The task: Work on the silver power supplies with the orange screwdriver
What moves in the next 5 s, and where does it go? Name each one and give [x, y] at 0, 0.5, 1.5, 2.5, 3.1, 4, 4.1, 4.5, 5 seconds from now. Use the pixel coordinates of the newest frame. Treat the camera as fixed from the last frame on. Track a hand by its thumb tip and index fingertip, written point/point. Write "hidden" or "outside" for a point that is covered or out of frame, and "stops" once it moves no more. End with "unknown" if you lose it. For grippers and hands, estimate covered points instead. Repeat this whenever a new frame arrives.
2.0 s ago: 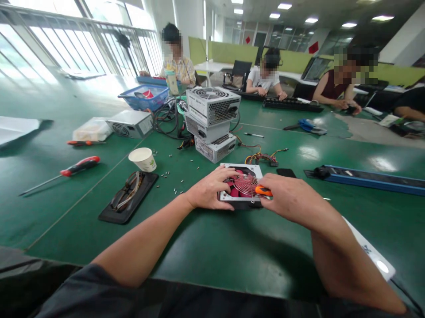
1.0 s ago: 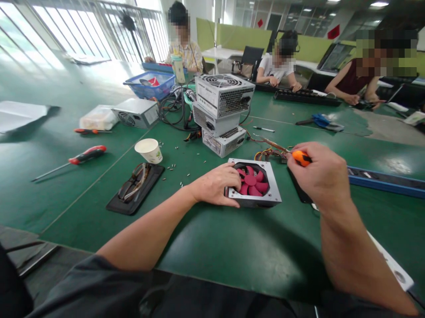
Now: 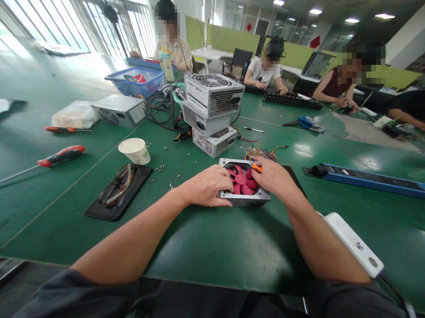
orange-handled screwdriver: [257, 168] [256, 165] [252, 163] [252, 162] [251, 163] [280, 156] [280, 162] [268, 161] [273, 155]
right hand: [254, 169]/[255, 159] [252, 165]/[254, 162] [248, 166]/[249, 163] [247, 167]/[249, 163] [248, 167]/[248, 163] [275, 159]/[274, 157] [277, 165]/[275, 161] [267, 164]/[265, 158] [273, 156]/[272, 155]

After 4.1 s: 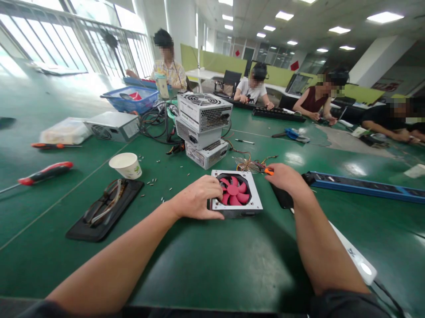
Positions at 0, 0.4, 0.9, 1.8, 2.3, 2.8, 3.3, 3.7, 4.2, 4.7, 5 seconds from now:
orange-handled screwdriver: [269, 171] [258, 170] [262, 165] [277, 159] [283, 156] [293, 155] [289, 159] [279, 167] [252, 194] [251, 201] [251, 202]
round wire fan grille: [253, 165] [253, 165] [248, 166] [254, 156] [263, 142] [260, 140] [254, 143] [249, 157] [230, 182] [230, 189] [229, 189]
left hand: [224, 220]/[223, 204] [223, 217]/[223, 203] [222, 215]/[222, 203] [223, 216]/[221, 203] [223, 216]/[221, 204] [224, 216]/[221, 204] [223, 216]/[221, 204] [222, 219]/[222, 203] [213, 173]/[211, 175] [218, 184]/[216, 177] [218, 186]/[216, 177]
right hand: [266, 174]/[264, 171] [257, 173]/[255, 168] [261, 166]/[261, 165] [272, 158]/[273, 157] [271, 155]/[273, 156] [278, 152]/[280, 150] [275, 156]/[276, 153] [272, 166]/[269, 163] [251, 191]/[254, 193] [254, 200]/[251, 200] [252, 202]/[249, 203]

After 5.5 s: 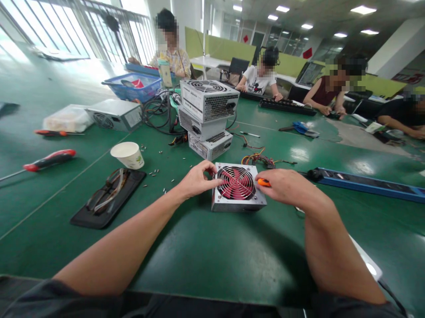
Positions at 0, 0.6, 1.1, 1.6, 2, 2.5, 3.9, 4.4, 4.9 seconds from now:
orange-handled screwdriver: [264, 183] [261, 173] [268, 170] [281, 162] [294, 164] [282, 144] [253, 153] [254, 155] [245, 158]
left hand: [225, 182]/[216, 175] [225, 191]/[224, 168] [224, 187]/[223, 166] [202, 167]/[200, 164] [175, 172]/[179, 171] [171, 181]/[175, 183] [223, 184]/[226, 184] [224, 183]/[226, 183] [222, 186]/[224, 188]
right hand: [258, 185]/[259, 188] [251, 176]/[249, 169] [256, 174]/[253, 168] [264, 164]/[264, 159] [278, 166]/[278, 166] [268, 149]/[273, 152] [245, 157]/[252, 134] [247, 162]/[248, 138] [245, 167]/[241, 136]

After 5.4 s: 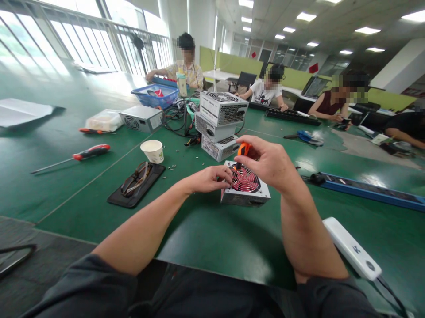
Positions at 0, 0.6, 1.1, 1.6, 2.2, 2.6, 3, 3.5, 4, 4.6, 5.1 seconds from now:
orange-handled screwdriver: [242, 154] [240, 160] [241, 160] [244, 162] [240, 162] [244, 162] [246, 164] [243, 164] [247, 161] [277, 147] [289, 147]
left hand: [231, 187]/[235, 188] [231, 189]/[232, 190] [231, 190]/[231, 190] [231, 191]/[230, 190] [227, 195]/[231, 189] [227, 197]/[233, 188] [226, 197]/[233, 188] [226, 198]/[233, 188] [227, 197]/[234, 188] [213, 166]/[214, 164] [204, 167]/[204, 164]
right hand: [236, 159]/[235, 143] [238, 163]/[231, 148] [237, 164]/[229, 147] [236, 165]/[232, 152] [234, 164]/[230, 153] [236, 164]/[236, 158] [241, 165]/[233, 156] [237, 166]/[234, 157] [235, 161]/[237, 155] [267, 151]/[275, 130] [280, 149]/[283, 137]

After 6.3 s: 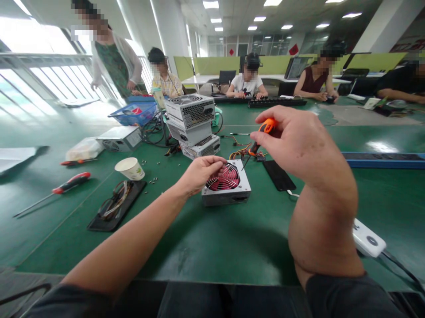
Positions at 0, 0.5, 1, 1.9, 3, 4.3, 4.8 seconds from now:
orange-handled screwdriver: [262, 133] [254, 127] [250, 130] [240, 152] [235, 157] [267, 132] [240, 132]
left hand: [225, 162]/[225, 162] [237, 170]/[237, 164] [238, 169]/[238, 166] [239, 186]/[239, 189] [235, 185]/[238, 191] [243, 186]/[242, 187] [246, 190]/[248, 192]
right hand: [255, 134]/[254, 124] [246, 125]/[249, 116] [245, 132]/[244, 118] [238, 157]/[234, 151] [230, 162]/[224, 157] [255, 134]/[260, 127] [232, 135]/[237, 127]

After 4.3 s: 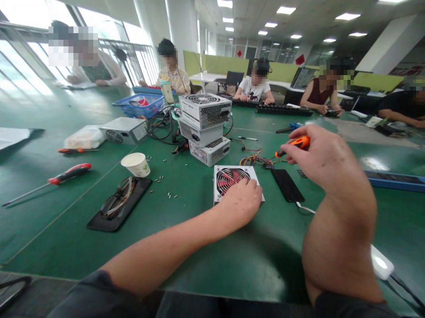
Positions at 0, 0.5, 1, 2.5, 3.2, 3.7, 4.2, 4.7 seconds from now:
orange-handled screwdriver: [294, 146] [262, 141] [239, 147] [238, 151] [241, 149] [241, 148] [234, 151] [226, 140]
left hand: [258, 196]/[255, 197] [262, 201]/[262, 202] [272, 218]/[271, 214] [272, 225]/[266, 224] [273, 225]/[265, 224] [272, 228]/[264, 225] [273, 227]/[267, 225] [273, 226]/[268, 224]
right hand: [281, 146]/[286, 139] [253, 143]/[260, 135] [232, 153]/[235, 142] [231, 155]/[236, 149] [235, 153]/[239, 145] [233, 152]/[238, 144] [226, 157]/[228, 148] [221, 147]/[220, 133]

